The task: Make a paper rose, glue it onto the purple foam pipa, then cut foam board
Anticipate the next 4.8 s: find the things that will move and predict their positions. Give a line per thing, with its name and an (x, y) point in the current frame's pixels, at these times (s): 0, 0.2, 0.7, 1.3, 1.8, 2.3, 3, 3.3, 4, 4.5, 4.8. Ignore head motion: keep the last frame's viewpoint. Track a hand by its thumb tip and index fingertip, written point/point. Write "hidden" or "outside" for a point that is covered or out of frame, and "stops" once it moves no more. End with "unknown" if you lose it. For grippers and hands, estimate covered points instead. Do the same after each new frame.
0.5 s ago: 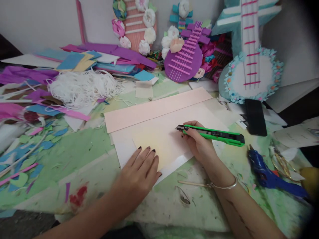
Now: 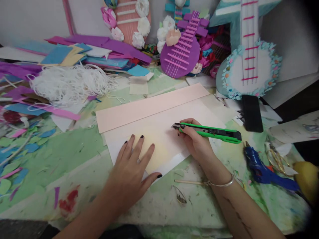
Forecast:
green utility knife: (208, 131) (208, 132) (208, 132) (208, 132) (208, 132) (216, 132) (157, 112) stops
right hand: (182, 127)/(183, 124) (182, 127)/(183, 124) (182, 127)/(184, 125) (182, 127)/(183, 125) (182, 127)/(183, 124) (191, 125)/(192, 119) (136, 124)/(134, 120) (137, 127)/(134, 124) stops

